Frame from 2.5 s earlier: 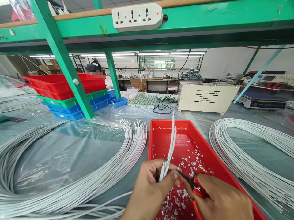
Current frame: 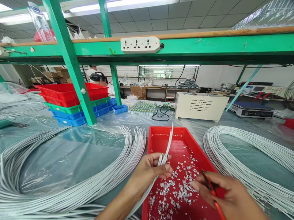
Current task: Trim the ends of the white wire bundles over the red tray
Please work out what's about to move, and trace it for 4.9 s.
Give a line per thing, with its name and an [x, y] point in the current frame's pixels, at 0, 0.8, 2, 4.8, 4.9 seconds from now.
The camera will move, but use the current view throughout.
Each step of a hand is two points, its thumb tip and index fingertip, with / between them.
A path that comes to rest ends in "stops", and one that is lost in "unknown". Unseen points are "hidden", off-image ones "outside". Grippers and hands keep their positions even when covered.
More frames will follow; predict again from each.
small bundle of white wires: [162, 161] [160, 168] [164, 171] [164, 170] [166, 173]
red-handled cutting pliers: hidden [193, 180] [192, 189] hidden [196, 179]
left hand: [174, 164]/[172, 158] [176, 175]/[172, 171] [177, 174]/[175, 181] [178, 178]/[176, 181] [178, 181]/[176, 182]

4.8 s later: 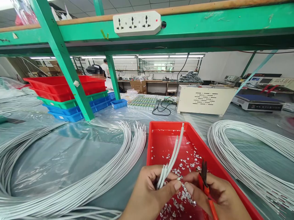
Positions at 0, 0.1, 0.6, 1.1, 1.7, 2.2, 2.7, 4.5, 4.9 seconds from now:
small bundle of white wires: [165, 172] [168, 176] [172, 182] [172, 181] [168, 174] [168, 175] [168, 175] [165, 171] [166, 171]
red-handled cutting pliers: hidden [204, 184] [204, 184] [201, 179] [200, 178] [201, 179] [203, 178] hidden [200, 190]
left hand: [182, 183]/[180, 185] [183, 185]/[180, 186] [179, 184]/[176, 202] [181, 186]/[175, 201] [187, 185]/[185, 186] [182, 181]/[179, 194] [182, 178]/[179, 204] [179, 177]/[177, 181] [182, 175]/[176, 193]

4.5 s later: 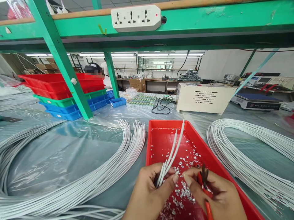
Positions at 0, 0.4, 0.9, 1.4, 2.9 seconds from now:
small bundle of white wires: [164, 170] [166, 169] [171, 174] [171, 177] [164, 171]
red-handled cutting pliers: hidden [200, 188] [200, 184] [201, 181] [201, 181]
left hand: [178, 175]/[177, 179] [182, 173]/[176, 192] [183, 177]/[187, 208] [183, 180]/[180, 202] [180, 177]/[178, 185]

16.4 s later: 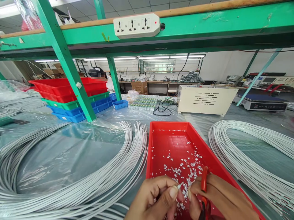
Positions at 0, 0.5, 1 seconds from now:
left hand: [182, 188]/[185, 207] [179, 190]/[187, 191] [178, 193]/[189, 190]

